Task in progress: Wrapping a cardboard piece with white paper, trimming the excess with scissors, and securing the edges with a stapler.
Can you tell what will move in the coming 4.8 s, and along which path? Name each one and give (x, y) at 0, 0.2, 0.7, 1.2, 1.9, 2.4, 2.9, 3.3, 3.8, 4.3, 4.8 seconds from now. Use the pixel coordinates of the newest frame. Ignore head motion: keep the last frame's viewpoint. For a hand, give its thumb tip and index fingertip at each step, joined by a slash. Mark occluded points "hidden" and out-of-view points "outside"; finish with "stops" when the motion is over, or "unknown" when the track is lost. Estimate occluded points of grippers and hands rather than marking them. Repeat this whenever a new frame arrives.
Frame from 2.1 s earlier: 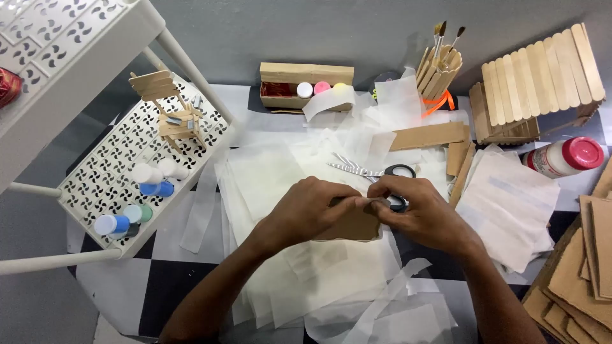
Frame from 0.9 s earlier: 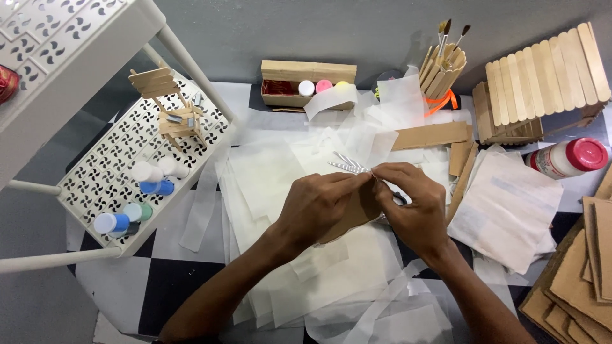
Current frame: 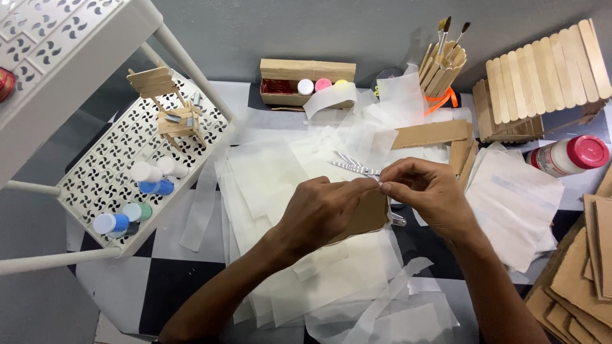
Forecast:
paper-wrapped cardboard piece: (365, 214) (365, 214) (359, 219) (346, 178) (337, 168) (367, 110) (359, 116) (354, 121) (336, 145) (324, 143) (316, 136)
orange and metal stapler: (397, 219) (397, 219) (397, 219) (397, 219) (397, 219) (397, 219) (397, 219) (397, 219) (397, 219) (397, 219) (367, 207)
left hand: (362, 194)/(376, 184) (364, 195)/(377, 186) (367, 200)/(372, 191) (362, 192)/(363, 185) (371, 202)/(376, 193) (378, 190)/(370, 168) (371, 181)/(369, 168) (371, 184)/(368, 169) (366, 198)/(371, 192) (353, 194)/(362, 189) (351, 188)/(356, 183)
right hand: (380, 189)/(381, 182) (378, 190)/(383, 174) (381, 196)/(395, 180) (394, 190)/(389, 191) (383, 194)/(377, 202) (385, 183)/(383, 184) (372, 188)/(368, 182) (374, 188)/(370, 192) (378, 198)/(377, 205) (366, 214)/(369, 203) (359, 222)/(366, 198)

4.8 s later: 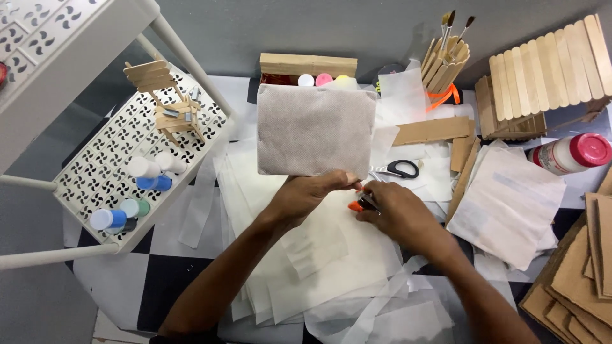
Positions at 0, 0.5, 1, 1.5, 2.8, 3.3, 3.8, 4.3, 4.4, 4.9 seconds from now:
paper-wrapped cardboard piece: (316, 131) (319, 133) (323, 137) (325, 139) (335, 142) (337, 137) (326, 127) (344, 139) (349, 135) (368, 116)
orange and metal stapler: (367, 202) (393, 194) (385, 196) (386, 197) (398, 200) (393, 199) (425, 173) (432, 183) (431, 182) (423, 179)
left hand: (351, 183)/(356, 178) (359, 182)/(359, 179) (362, 183)/(361, 183) (362, 183)/(359, 183) (365, 173)/(366, 179) (361, 172)/(364, 169) (345, 164)/(352, 147) (351, 173)/(366, 146) (357, 177)/(366, 147) (374, 188)/(371, 160)
right hand: (358, 218)/(366, 194) (391, 169)/(377, 190) (380, 173)/(368, 180) (381, 185)/(371, 187) (395, 189)/(381, 190) (397, 189)/(378, 191) (403, 172)/(406, 147) (399, 189)/(421, 153) (395, 189)/(420, 153) (396, 176)/(428, 152)

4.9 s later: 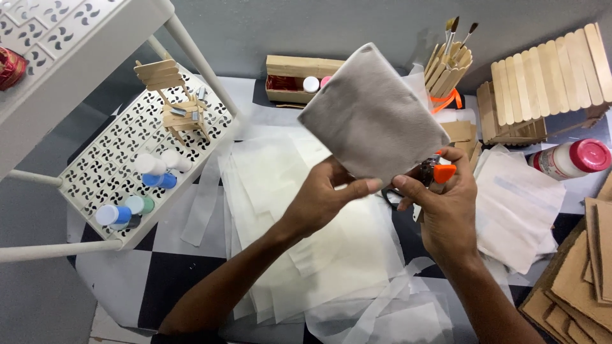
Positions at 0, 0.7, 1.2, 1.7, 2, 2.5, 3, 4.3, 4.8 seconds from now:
paper-wrapped cardboard piece: (373, 118) (365, 116) (367, 123) (367, 133) (354, 139) (351, 132) (354, 131) (362, 141) (362, 138)
orange and metal stapler: (430, 175) (395, 204) (395, 207) (396, 207) (396, 202) (410, 230) (401, 199) (400, 209) (401, 210)
left hand: (378, 188)/(375, 161) (374, 179)/(366, 168) (374, 184)/(367, 174) (372, 182)/(368, 176) (363, 177)/(358, 171) (360, 175)/(352, 167) (367, 177)/(358, 169) (374, 188)/(369, 181) (371, 191)/(368, 183)
right hand: (399, 176)/(431, 154) (391, 172)/(379, 183) (389, 175)/(379, 188) (380, 173)/(382, 192) (383, 166)/(377, 196) (385, 208)/(392, 215) (395, 171)/(381, 182) (382, 175)/(391, 189) (381, 181)/(386, 194)

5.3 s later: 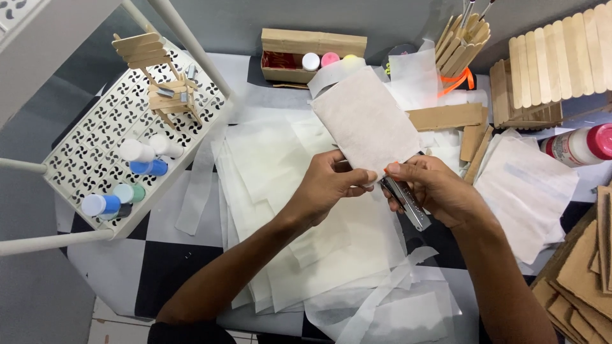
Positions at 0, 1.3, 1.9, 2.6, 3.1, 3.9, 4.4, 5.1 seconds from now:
paper-wrapped cardboard piece: (365, 121) (369, 121) (369, 114) (377, 104) (379, 104) (359, 164) (400, 160) (406, 164)
orange and metal stapler: (406, 201) (414, 197) (413, 190) (369, 194) (402, 198) stops
left hand: (376, 177)/(370, 168) (380, 172)/(376, 171) (377, 167)/(371, 164) (351, 143)/(351, 136) (352, 134)/(355, 125) (335, 145)/(333, 133) (305, 135)/(296, 112) (271, 142)/(246, 125)
right hand: (386, 166)/(390, 180) (386, 166)/(394, 177) (395, 159)/(393, 176) (356, 207)/(361, 174) (425, 139)/(411, 137) (416, 151)/(411, 151) (417, 137)/(416, 118) (423, 135)/(416, 123)

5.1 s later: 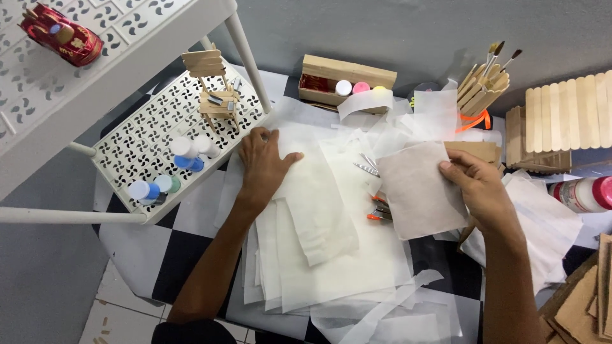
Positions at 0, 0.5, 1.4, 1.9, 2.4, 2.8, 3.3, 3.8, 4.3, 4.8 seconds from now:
paper-wrapped cardboard piece: (422, 190) (377, 201) (385, 195) (362, 188) (366, 188) (364, 183) (414, 155) (493, 159) (531, 164) (527, 162)
narrow white paper sheet: (314, 201) (314, 201) (319, 207) (318, 210) (352, 240) (364, 236) (421, 212) (487, 213) (512, 217) (508, 215)
large white paper sheet: (368, 248) (368, 248) (368, 248) (368, 248) (368, 248) (368, 248) (368, 248) (368, 248) (338, 233) (338, 234)
left hand: (300, 154)/(278, 137) (316, 163)/(289, 138) (290, 149)/(284, 131) (306, 148)/(311, 131) (318, 142)/(332, 136) (353, 173)/(353, 175) (334, 157)/(343, 158) (317, 174)/(305, 153) (321, 164)/(313, 166) (322, 173)/(315, 173)
right hand: (441, 166)/(435, 154) (394, 184)/(391, 171) (405, 178)/(401, 167) (384, 179)/(383, 171) (387, 175)/(391, 165) (387, 173)/(391, 159) (441, 162)/(439, 150) (517, 163)/(525, 151) (562, 167)/(577, 158) (558, 166)/(574, 156)

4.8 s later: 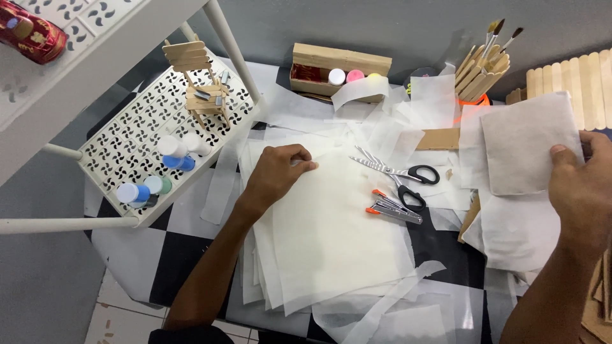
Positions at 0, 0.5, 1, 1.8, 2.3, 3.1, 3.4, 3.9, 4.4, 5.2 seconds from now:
paper-wrapped cardboard piece: (530, 144) (477, 136) (361, 195) (427, 169) (404, 158) (462, 122) (429, 138) (362, 164) (361, 164) (385, 156)
narrow white paper sheet: (514, 203) (516, 180) stops
large white paper sheet: (337, 227) (333, 226) (310, 199) (362, 185) (361, 201) (394, 162) (380, 167) (399, 149) (401, 144) (342, 162)
left hand: (317, 165)/(310, 165) (315, 154)/(307, 160) (285, 130)/(289, 135) (323, 182)/(334, 161) (329, 181)/(353, 167) (324, 148)/(346, 141) (332, 154)/(351, 146) (337, 151)/(350, 148) (344, 160)/(347, 155) (308, 140)/(309, 128)
right hand: (562, 148)/(578, 137) (511, 148)/(517, 136) (390, 185)/(388, 187) (462, 162)/(459, 148) (441, 156)/(440, 154) (496, 126)/(496, 130) (457, 147)/(464, 147) (388, 165)/(393, 164) (387, 165)/(391, 161) (421, 160)/(421, 152)

